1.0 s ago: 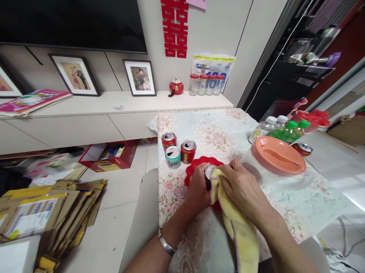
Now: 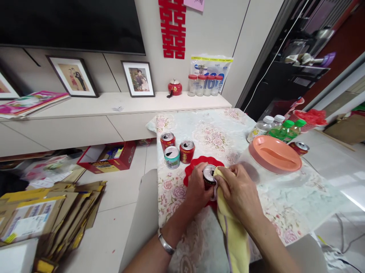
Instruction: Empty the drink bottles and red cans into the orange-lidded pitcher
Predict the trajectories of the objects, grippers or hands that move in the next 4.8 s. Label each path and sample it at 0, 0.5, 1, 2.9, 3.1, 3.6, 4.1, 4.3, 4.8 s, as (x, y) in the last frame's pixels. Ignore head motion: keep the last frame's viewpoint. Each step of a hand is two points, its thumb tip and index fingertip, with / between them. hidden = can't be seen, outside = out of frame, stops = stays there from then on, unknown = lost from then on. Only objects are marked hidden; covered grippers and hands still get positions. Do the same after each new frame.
red drink can: (209, 177) (210, 176) (214, 182) (221, 232) (232, 247) (223, 234) (214, 222) (215, 221) (225, 247)
yellow cloth: (232, 224) (229, 230) hidden (243, 237) (240, 235) (237, 231) (233, 228) (237, 232) (239, 231)
left hand: (214, 182)/(207, 164) (216, 183)/(206, 164) (227, 193)/(210, 167) (235, 252)/(222, 206) outside/(233, 217) outside/(219, 205) (232, 242)/(206, 197) (230, 237)/(209, 195) outside/(218, 215)
right hand: (220, 174)/(218, 174) (219, 182)/(215, 176) unknown

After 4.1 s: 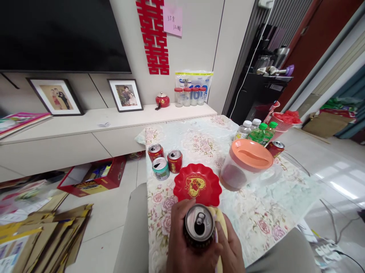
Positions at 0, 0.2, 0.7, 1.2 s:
red drink can: (199, 227) (200, 226) (209, 251) (204, 236)
left hand: (216, 245)/(192, 204) (214, 240)/(194, 201) outside/(201, 220) (217, 270)/(197, 209)
right hand: (217, 218)/(206, 210) (222, 224)/(214, 209) (218, 214)/(209, 221) unknown

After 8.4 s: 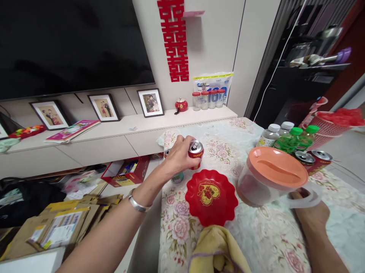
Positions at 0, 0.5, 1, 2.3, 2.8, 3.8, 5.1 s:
red drink can: (196, 153) (210, 184) (210, 186) (213, 188) stops
clear pitcher with orange lid: (269, 178) (269, 178) (272, 177) hidden (249, 198) (247, 196) (257, 197)
left hand: (196, 162)/(196, 147) (212, 188)/(207, 176) (214, 195)/(207, 173) (217, 198)/(207, 176) stops
right hand: (288, 189)/(294, 192) (304, 185)/(299, 186) (316, 191)/(305, 198) unknown

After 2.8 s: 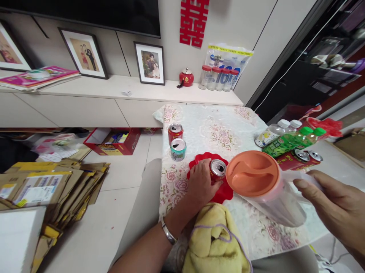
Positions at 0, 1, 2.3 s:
right hand: (298, 180)/(301, 193) (290, 178)/(307, 194) (289, 178)/(291, 176)

